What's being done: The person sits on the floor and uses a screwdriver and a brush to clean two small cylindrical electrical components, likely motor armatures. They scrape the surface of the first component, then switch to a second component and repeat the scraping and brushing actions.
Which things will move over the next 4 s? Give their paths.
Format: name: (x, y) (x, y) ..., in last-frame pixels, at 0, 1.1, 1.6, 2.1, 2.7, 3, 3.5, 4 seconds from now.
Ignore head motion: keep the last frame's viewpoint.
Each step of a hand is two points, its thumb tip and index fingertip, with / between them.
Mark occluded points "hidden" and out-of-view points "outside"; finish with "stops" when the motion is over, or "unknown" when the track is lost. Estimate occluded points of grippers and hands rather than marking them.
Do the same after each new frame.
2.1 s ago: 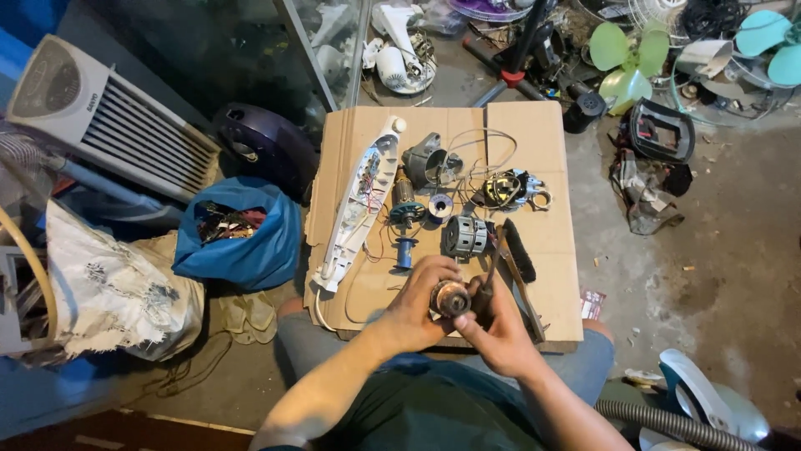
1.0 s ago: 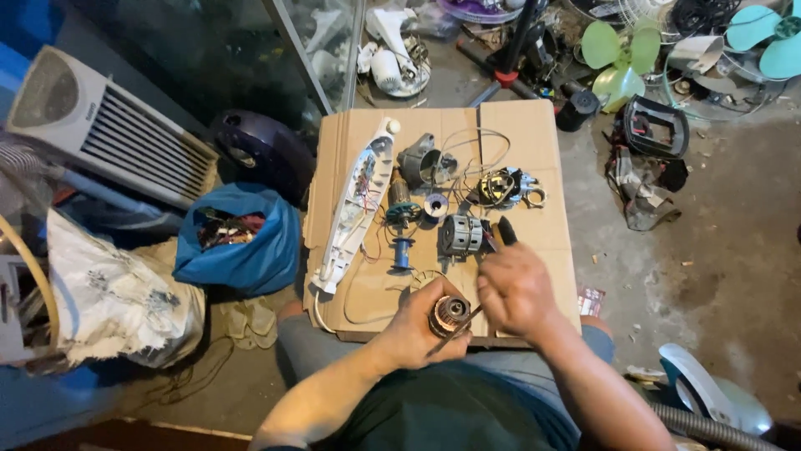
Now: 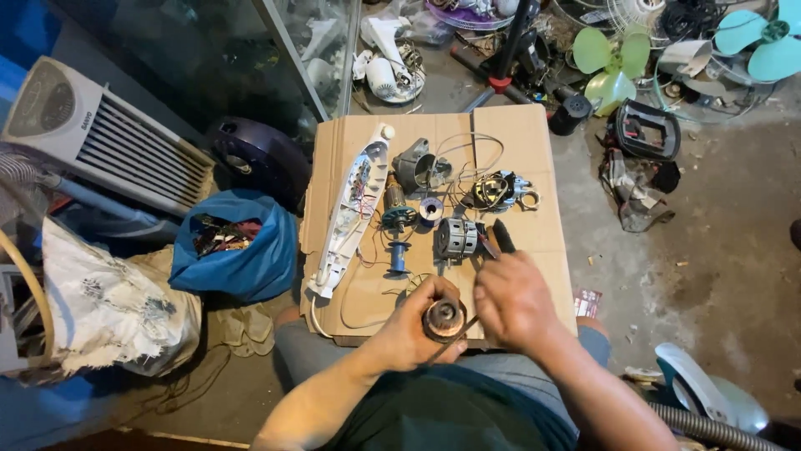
small copper-wound motor armature: (443, 318) (448, 321) (452, 312) (448, 319) (427, 308) (442, 316) (442, 321) (423, 310)
dark-handled screwdriver: (477, 318) (472, 316) (475, 314) (483, 307) (552, 264) (477, 314) (478, 311) (473, 325)
left hand: (458, 348)/(453, 303) (461, 353)/(453, 295) (463, 345)/(455, 298) (458, 345)/(454, 302) (446, 335)/(433, 293) (458, 342)/(455, 299) (459, 339)/(454, 305) (446, 310)/(422, 279)
right hand: (477, 288)/(479, 289) (474, 290)/(475, 289) (477, 284)/(480, 284) (485, 278)/(487, 284) (562, 254)/(544, 279) (479, 277)/(489, 296) (482, 278)/(490, 291) (477, 341)/(471, 321)

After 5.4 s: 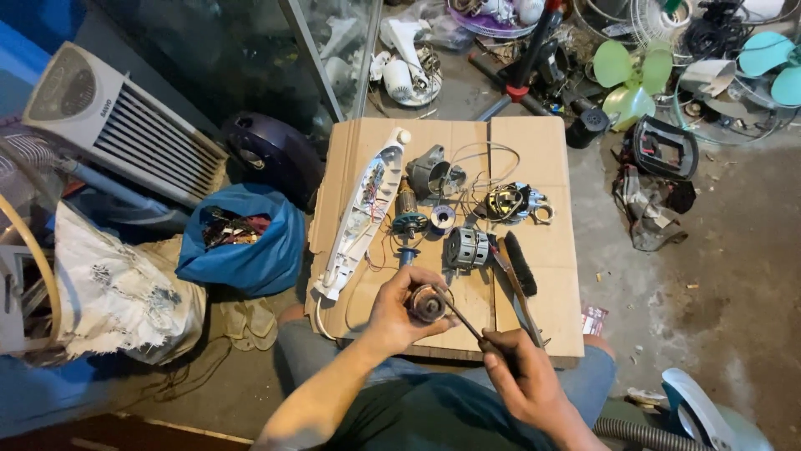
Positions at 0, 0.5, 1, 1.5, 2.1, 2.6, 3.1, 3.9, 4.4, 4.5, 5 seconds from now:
small copper-wound motor armature: (425, 303) (436, 308) (428, 299) (435, 309) (432, 311) (427, 306) (431, 306) (426, 306) (416, 297) (401, 290) (409, 311)
dark-handled screwdriver: (479, 337) (462, 316) (468, 326) (461, 312) (459, 315) (461, 321) (465, 305) (456, 317) (461, 325) (483, 340) (473, 328)
left hand: (451, 327)/(435, 286) (456, 318)/(447, 297) (448, 313)/(439, 283) (455, 317)/(445, 290) (450, 319)/(443, 294) (443, 321)/(438, 291) (450, 322)/(445, 302) (444, 318)/(439, 289) (438, 310)/(427, 284) (420, 296)/(411, 272) (433, 309)/(419, 286)
right hand: (490, 359)/(488, 341) (472, 336)/(471, 324) (476, 346)/(476, 333) (472, 335)/(471, 320) (468, 337)/(467, 322) (468, 344)/(473, 331) (471, 329)/(474, 314) (465, 343)/(460, 318) (473, 354)/(466, 327) (492, 363)/(479, 335) (487, 353)/(477, 323)

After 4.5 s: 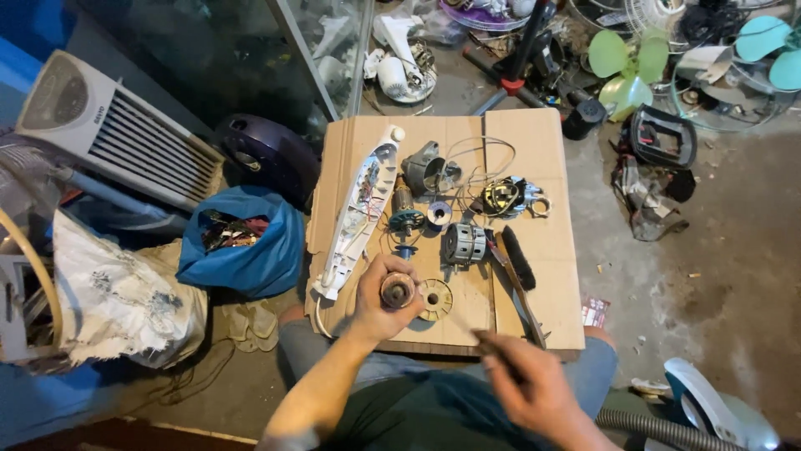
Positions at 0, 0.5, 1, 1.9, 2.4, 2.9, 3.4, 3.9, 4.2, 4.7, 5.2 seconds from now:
small copper-wound motor armature: (398, 291) (405, 311) (414, 317) (432, 318) (416, 309) (420, 311) (428, 315) (427, 317) (429, 319) (428, 322) (434, 321)
dark-handled screwdriver: (481, 338) (471, 327) (457, 334) (450, 313) (459, 325) (459, 322) (463, 311) (481, 312) (468, 318) (462, 323) (465, 327)
left hand: (417, 296)/(407, 272) (430, 309)/(415, 286) (440, 324)/(427, 291) (446, 327)/(439, 296) (434, 320)/(427, 292) (435, 321)/(432, 294) (443, 328)/(441, 298) (450, 325)/(431, 292) (452, 331)/(440, 295) (449, 333)/(438, 293) (447, 322)/(434, 292)
right hand: (490, 362)/(477, 334) (485, 351)/(475, 322) (472, 359)/(462, 330) (464, 339)/(458, 326) (475, 346)/(463, 335) (476, 344)/(471, 337) (471, 331)/(466, 324) (496, 334)/(488, 313) (484, 340)/(476, 321) (479, 346)/(471, 327) (482, 350)/(472, 330)

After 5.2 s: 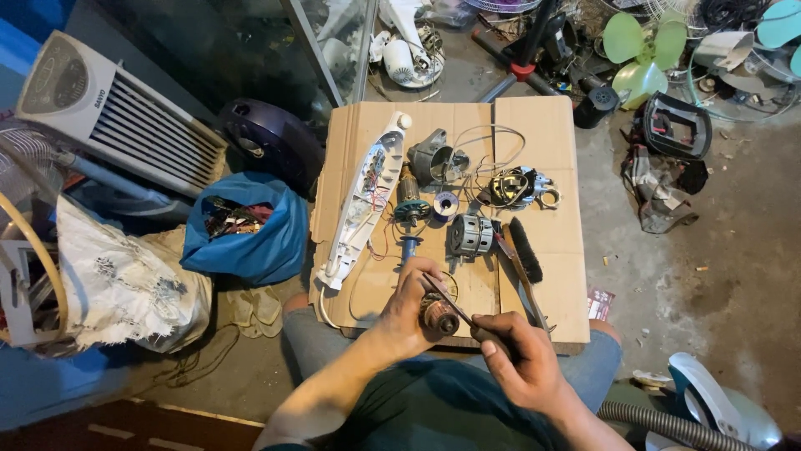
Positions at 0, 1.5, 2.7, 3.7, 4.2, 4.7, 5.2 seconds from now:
small copper-wound motor armature: (439, 316) (435, 302) (447, 324) (456, 327) (446, 312) (458, 314) (440, 293)
dark-handled screwdriver: (471, 322) (468, 312) (464, 314) (473, 317) (478, 311) (479, 306) (468, 303)
left hand: (453, 317)/(439, 286) (448, 314)/(441, 279) (454, 336)/(457, 306) (461, 342)/(462, 310) (456, 332)/(451, 299) (470, 339)/(461, 301) (463, 327)/(448, 276)
right hand: (487, 345)/(478, 325) (479, 331)/(470, 323) (486, 327)/(484, 329) (488, 324)/(484, 329) (494, 320)/(494, 326) (494, 316)/(486, 318) (483, 314)/(472, 309)

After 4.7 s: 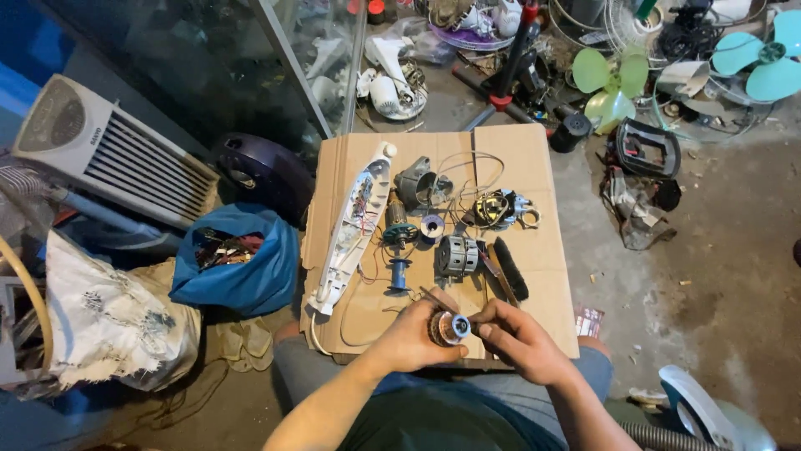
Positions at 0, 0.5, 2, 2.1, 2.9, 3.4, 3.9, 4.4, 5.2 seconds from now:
small copper-wound motor armature: (449, 328) (431, 309) (439, 308) (428, 300) (411, 311) (399, 286) (427, 260) (431, 253) (428, 259)
dark-handled screwdriver: (469, 321) (459, 318) (498, 296) (512, 300) (496, 311) (481, 291) (477, 290) stops
long motor armature with green fan: (398, 220) (398, 220) (398, 220) (398, 220) (398, 220) (398, 220) (398, 220) (398, 220) (401, 201)
left hand: (461, 353)/(452, 316) (454, 341)/(438, 292) (454, 328)/(440, 304) (445, 318)/(425, 299) (429, 326)/(407, 309) (419, 297)/(397, 287) (446, 270)/(424, 265) (444, 263)/(424, 262) (415, 209)/(402, 218)
right hand: (484, 330)/(476, 332) (473, 328)/(462, 324) (495, 298)/(483, 288) (507, 314)/(508, 292) (494, 320)/(494, 301) (480, 301)/(481, 286) (476, 302)/(479, 286) stops

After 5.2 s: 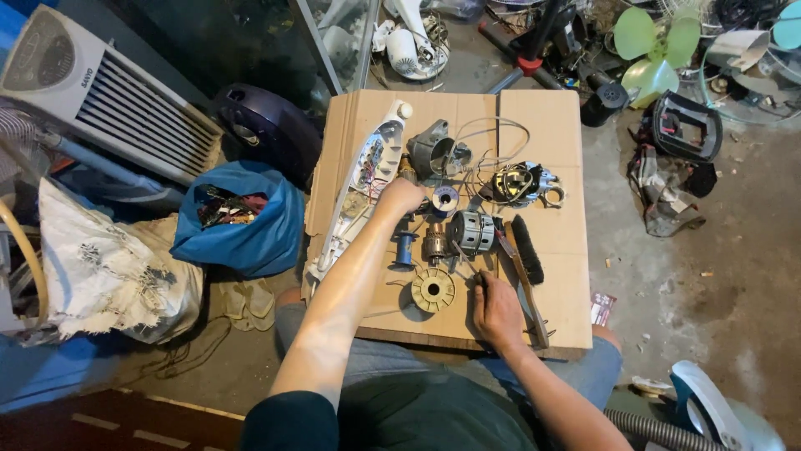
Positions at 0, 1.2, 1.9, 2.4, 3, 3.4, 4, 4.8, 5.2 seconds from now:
dark-handled screwdriver: (478, 276) (478, 275) (478, 278) (482, 280) (507, 306) (479, 308) (514, 305) (498, 303) (478, 314)
long motor armature with green fan: (408, 179) (401, 189) (408, 285) (412, 267) (433, 324) (439, 340) (433, 343) (438, 339) (446, 350)
left hand: (423, 188)/(409, 196) (412, 199)/(399, 206) (436, 308)/(437, 288) (447, 281)/(435, 269) (456, 348)/(450, 321) (450, 340)/(459, 330) (446, 341)/(450, 341) (448, 370)/(458, 326) (457, 352)/(457, 345)
right hand: (477, 288)/(480, 272) (477, 286)/(481, 271) (477, 289)/(486, 272) (477, 290)/(484, 275) (524, 316)/(510, 303) (484, 311)/(479, 304) (515, 307)/(513, 295) (511, 306)/(501, 295) (481, 315)/(486, 315)

